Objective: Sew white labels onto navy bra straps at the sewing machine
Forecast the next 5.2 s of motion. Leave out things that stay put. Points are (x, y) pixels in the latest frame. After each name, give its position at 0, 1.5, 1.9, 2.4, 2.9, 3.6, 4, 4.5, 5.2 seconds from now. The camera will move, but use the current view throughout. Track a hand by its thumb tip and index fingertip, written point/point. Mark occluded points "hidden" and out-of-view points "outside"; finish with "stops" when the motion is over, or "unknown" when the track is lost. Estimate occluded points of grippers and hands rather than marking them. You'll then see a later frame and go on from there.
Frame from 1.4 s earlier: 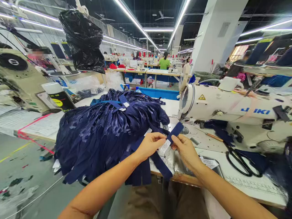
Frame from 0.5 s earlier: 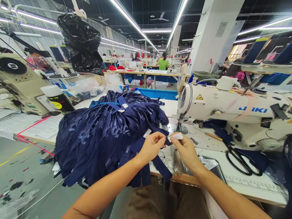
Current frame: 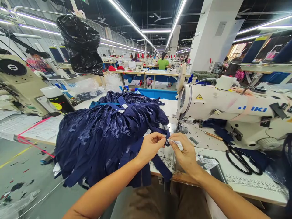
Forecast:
navy bra strap: (167, 140) (166, 141) (168, 137) (170, 136) (172, 134) (189, 134) (183, 134) (176, 134) (176, 133)
white printed label: (177, 144) (166, 152) (162, 148) (161, 148) (164, 144) hidden hidden hidden hidden
small metal blade: (194, 141) (194, 141) (194, 141) (194, 141) hidden hidden (193, 133) (179, 131) (178, 131)
left hand: (168, 140)/(166, 142) (169, 143)/(169, 144) (167, 141)/(165, 141) (165, 141)/(163, 141) (167, 141)/(165, 141) (175, 133)/(177, 135) (173, 136)/(171, 137) (171, 137)/(171, 137) (171, 138)/(171, 138)
right hand: (171, 142)/(169, 143) (173, 142)/(171, 146) (175, 142)/(172, 143) (175, 134)/(173, 140) (175, 135)/(177, 143) (197, 137)/(197, 139) (194, 139)/(196, 140) (180, 134)/(181, 138) (178, 134)/(174, 131)

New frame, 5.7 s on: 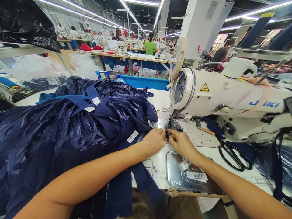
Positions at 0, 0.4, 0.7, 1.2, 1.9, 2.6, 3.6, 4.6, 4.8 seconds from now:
right hand: (171, 137)/(165, 131) (173, 139)/(167, 134) (173, 141)/(167, 135) (178, 133)/(180, 139) (176, 135)/(176, 140) (175, 137)/(174, 141) (173, 135)/(176, 141) (174, 140)/(177, 146) (175, 133)/(179, 139)

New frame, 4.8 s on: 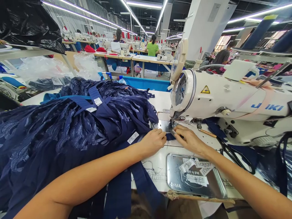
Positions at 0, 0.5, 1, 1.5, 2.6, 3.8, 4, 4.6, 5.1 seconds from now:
navy bra strap: (170, 136) (174, 140) (173, 140) (174, 140) (171, 140) (161, 133) (157, 131) (156, 133) (155, 136)
small metal blade: (173, 131) (169, 133) (168, 133) hidden hidden (192, 145) stops
left hand: (163, 141)/(163, 140) (163, 142)/(167, 140) (163, 143)/(166, 140) (164, 143)/(166, 141) (163, 143)/(163, 143) (157, 141)/(155, 144) (154, 143)/(154, 144) (154, 144)/(153, 146) (152, 142)/(151, 147)
right hand: (175, 135)/(179, 141) (172, 134)/(175, 139) (171, 134)/(174, 138) (176, 134)/(178, 140) (174, 136)/(176, 143) (182, 157)/(167, 145) (171, 149)/(156, 138) (170, 150)/(156, 139) (171, 132)/(169, 140)

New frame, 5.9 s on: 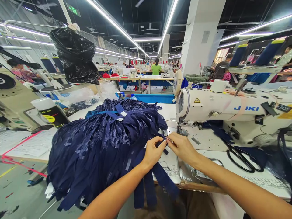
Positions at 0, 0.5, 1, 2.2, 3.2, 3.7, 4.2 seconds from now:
navy bra strap: (163, 138) (163, 135) (164, 132) (157, 126) (167, 137) (167, 138) (167, 145)
left hand: (167, 141)/(167, 146) (166, 139)/(165, 143) (165, 138)/(165, 141) (157, 136)/(157, 138) (165, 143)/(168, 144) (166, 144)/(169, 145) (167, 147)/(171, 150)
right hand: (168, 139)/(168, 144) (170, 139)/(171, 143) (167, 139)/(169, 142) (188, 142)/(188, 146) (179, 142)/(167, 139) (174, 145)/(166, 141) (171, 144)/(168, 144)

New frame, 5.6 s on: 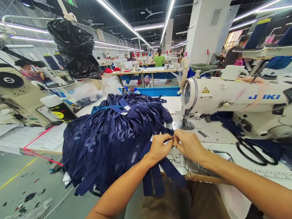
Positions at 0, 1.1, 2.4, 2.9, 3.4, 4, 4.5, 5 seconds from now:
navy bra strap: (170, 136) (165, 135) (185, 125) (178, 129) (177, 130) stops
white printed label: hidden (168, 136) (204, 130) (214, 128) stops
left hand: (171, 140)/(175, 144) (163, 131)/(170, 136) (181, 130)/(183, 132) (177, 131)/(178, 133) (176, 133)/(178, 134) (176, 133)/(179, 135) (178, 135)/(179, 140) (177, 132)/(179, 136)
right hand: (179, 139)/(177, 142) (170, 134)/(171, 135) (204, 131)/(205, 132) (189, 134)/(194, 139) (182, 131)/(185, 136) (182, 132)/(183, 137) (183, 131)/(183, 136) (183, 132)/(186, 135)

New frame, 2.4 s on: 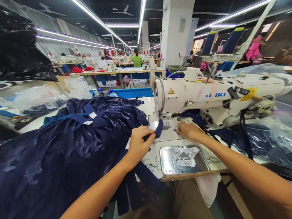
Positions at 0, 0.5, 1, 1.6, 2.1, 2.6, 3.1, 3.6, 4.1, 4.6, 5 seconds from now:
navy bra strap: (158, 130) (151, 135) (150, 137) (150, 139) (150, 138) (152, 137) (152, 136) (153, 137) (155, 138) (165, 144) (180, 137)
white printed label: (178, 130) (185, 128) (185, 128) (185, 128) (185, 128) (185, 128) (185, 128) (185, 128) (185, 128) hidden hidden
left hand: (154, 136)/(156, 138) (151, 137)/(152, 139) (150, 139)/(153, 141) (150, 140)/(153, 142) (152, 141)/(153, 147) (151, 139)/(153, 142) (155, 140)/(154, 142) (155, 141)/(155, 146) (154, 139)/(157, 142) (159, 148)/(156, 156) (156, 147)/(159, 149)
right hand: (178, 131)/(180, 132) (161, 140)/(166, 144) (155, 137)/(157, 142) (155, 138)/(156, 144) (156, 137)/(155, 142) (156, 137)/(159, 141) (159, 132)/(161, 137) (159, 132)/(161, 137) (163, 147)/(159, 130) (170, 134)/(171, 138) (187, 133)/(184, 134)

